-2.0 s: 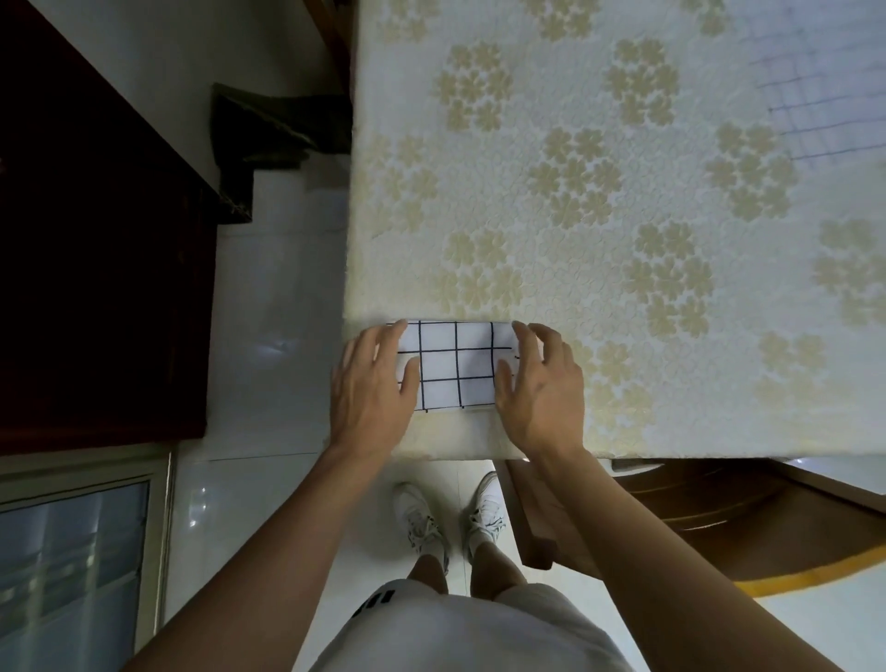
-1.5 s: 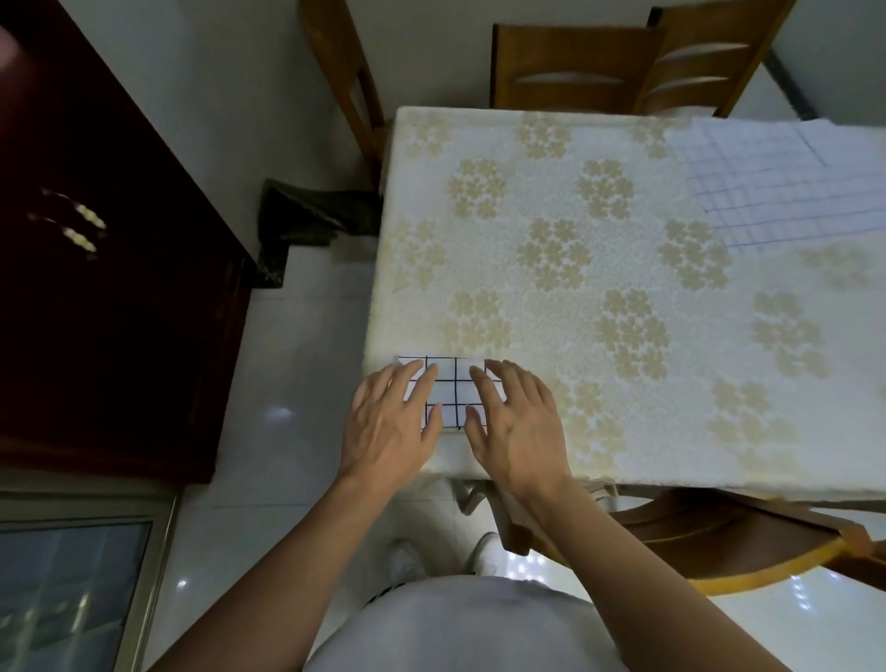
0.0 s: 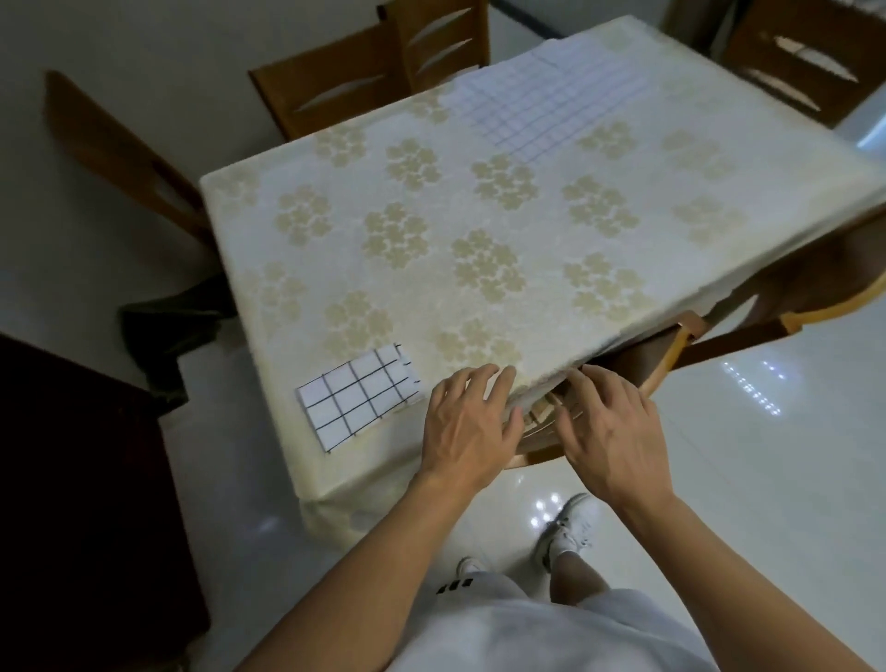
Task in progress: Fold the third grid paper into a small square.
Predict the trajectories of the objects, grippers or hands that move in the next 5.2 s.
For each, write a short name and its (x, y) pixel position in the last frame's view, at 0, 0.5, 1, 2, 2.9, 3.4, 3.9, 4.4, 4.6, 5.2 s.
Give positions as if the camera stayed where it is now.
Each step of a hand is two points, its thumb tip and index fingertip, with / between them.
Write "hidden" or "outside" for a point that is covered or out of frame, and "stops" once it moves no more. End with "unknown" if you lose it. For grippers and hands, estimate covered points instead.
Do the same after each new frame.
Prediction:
left hand: (514, 405)/(504, 371) (658, 359)/(646, 329) (860, 301)/(842, 277) outside outside outside outside outside outside outside
right hand: (565, 408)/(579, 376) (718, 362)/(727, 341) outside outside outside outside outside outside outside outside

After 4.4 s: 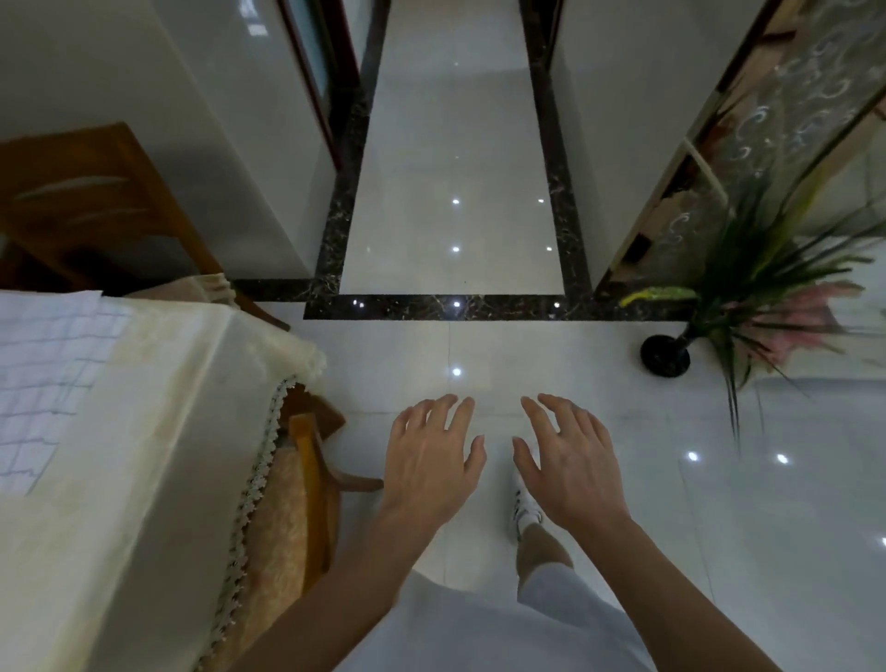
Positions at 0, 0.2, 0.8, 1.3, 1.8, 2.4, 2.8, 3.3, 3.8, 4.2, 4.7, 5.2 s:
white paper with black grid: (35, 381) (35, 381) (35, 381) (35, 381) (35, 381) (35, 381) outside outside outside (33, 379) (26, 383) (52, 398)
left hand: (477, 440)/(461, 410) (489, 362)/(469, 343) (390, 260)/(369, 267) (195, 271)/(178, 282) (86, 301)/(68, 318) (47, 367)/(14, 369) (62, 379)/(37, 380) (48, 386)/(28, 379) (51, 409)/(35, 402) (119, 410)/(93, 402) (51, 392)/(48, 403) outside
right hand: (520, 441)/(534, 407) (525, 362)/(531, 332) (414, 278)/(405, 255) (211, 251)/(200, 239) (112, 273)/(96, 270) (48, 312)/(33, 318) (70, 352)/(38, 356) (66, 349)/(30, 354) (94, 306)/(61, 331) (164, 281)/(102, 308) (128, 285)/(58, 301) outside

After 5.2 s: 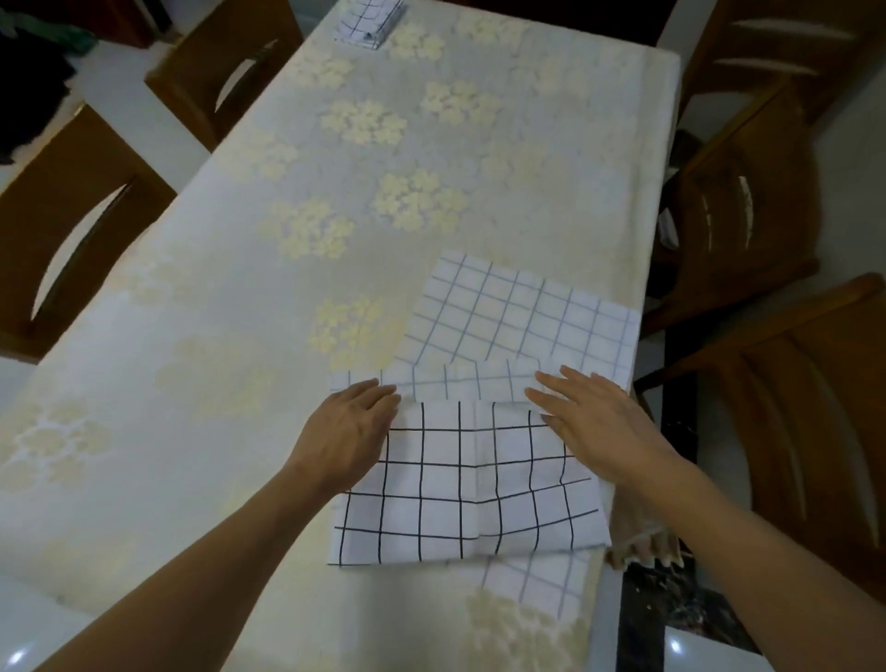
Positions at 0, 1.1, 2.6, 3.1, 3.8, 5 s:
white paper with black grid: (471, 468) (462, 433) (461, 432) (459, 437) (466, 433) (487, 434)
left hand: (385, 415)/(391, 400) (431, 517)/(418, 452) (461, 433)/(448, 384) (443, 415)/(424, 368) (418, 461)/(385, 414) (347, 483)/(321, 491)
right hand: (547, 417)/(535, 395) (514, 506)/(510, 439) (473, 422)/(487, 378) (484, 407)/(506, 361) (517, 464)/(534, 407) (348, 427)/(316, 430)

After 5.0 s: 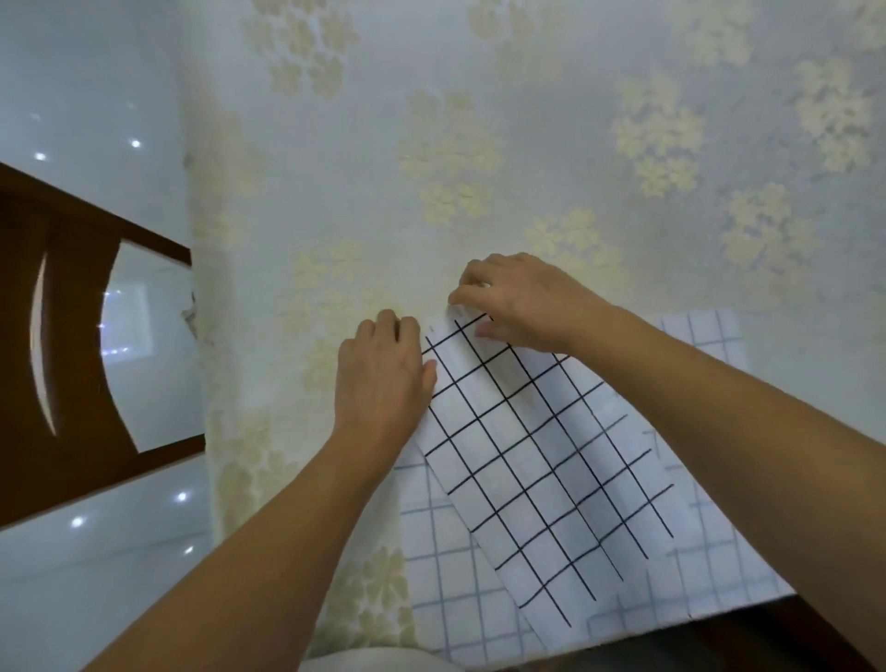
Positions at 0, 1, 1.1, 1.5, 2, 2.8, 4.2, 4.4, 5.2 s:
white paper with black grid: (540, 471) (534, 452) (525, 450) (488, 410) (517, 479) (508, 460) (515, 483) (514, 480) (519, 475)
left hand: (426, 363)/(403, 340) (416, 340)/(412, 341) (417, 328)/(410, 329) (404, 259)/(396, 264) (428, 404)/(451, 398) (470, 588)/(502, 550) (445, 547)/(509, 490) (449, 548)/(524, 495) (543, 462)/(590, 414)
right hand: (479, 329)/(458, 297) (463, 320)/(461, 314) (461, 310)/(461, 307) (449, 253)/(456, 262) (547, 354)/(530, 338) (568, 542)/(553, 511) (526, 486)/(575, 453) (538, 481)/(587, 458) (549, 490)/(615, 489)

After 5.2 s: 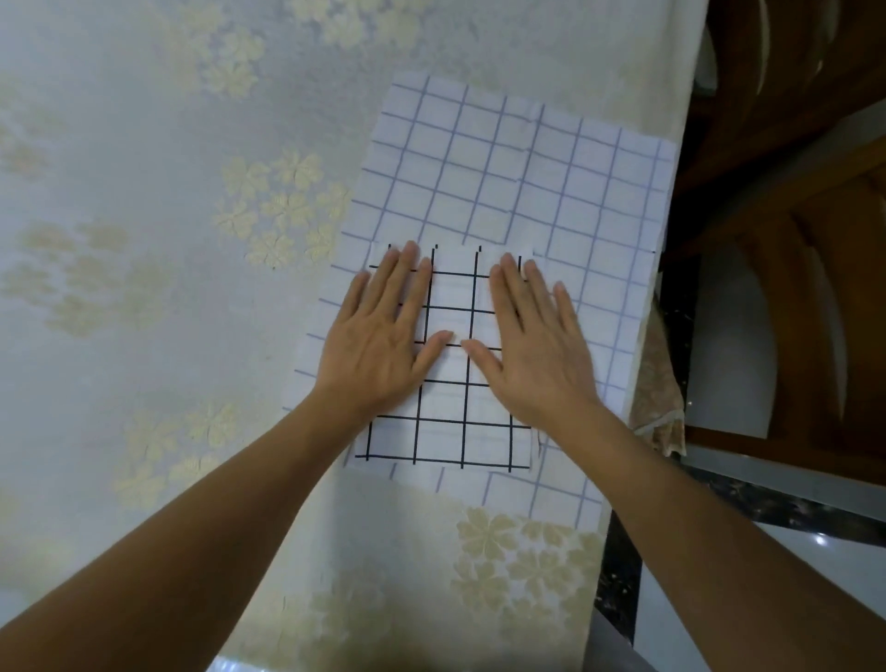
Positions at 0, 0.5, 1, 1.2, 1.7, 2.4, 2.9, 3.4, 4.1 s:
white paper with black grid: (447, 358) (447, 352) (449, 351) (450, 352) (448, 355) (449, 421) (446, 467) (450, 474) (466, 490)
left hand: (444, 330)/(419, 261) (412, 309)/(377, 243) (408, 265)/(411, 240) (404, 262)/(410, 241) (422, 254)/(426, 239) (403, 351)/(427, 329) (398, 439)/(415, 416) (374, 397)/(414, 361) (373, 493)/(420, 444)
right hand: (471, 337)/(503, 272) (467, 317)/(493, 248) (478, 269)/(477, 235) (465, 265)/(469, 230) (459, 271)/(464, 258) (491, 359)/(466, 335) (497, 450)/(472, 423) (497, 453)/(468, 430) (499, 526)/(473, 495)

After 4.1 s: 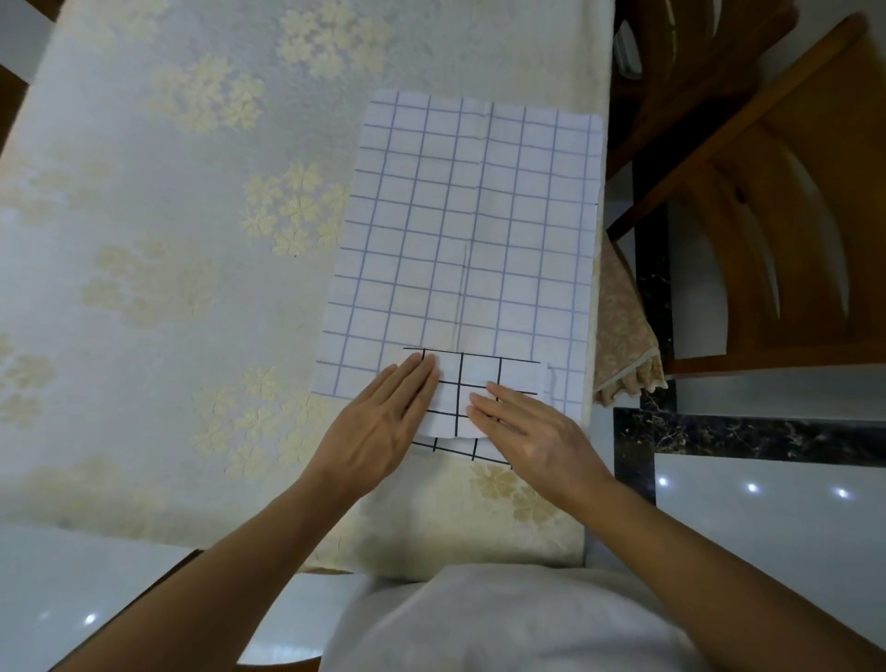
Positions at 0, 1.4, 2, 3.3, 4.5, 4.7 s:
left hand: (399, 410)/(430, 370) (471, 411)/(461, 350) (451, 407)/(433, 348) (401, 388)/(394, 389) (401, 397)/(406, 424) (400, 388)/(406, 418)
right hand: (502, 431)/(477, 405) (500, 395)/(511, 351) (504, 420)/(532, 366) (520, 404)/(546, 416) (536, 405)/(545, 425) (547, 402)/(566, 436)

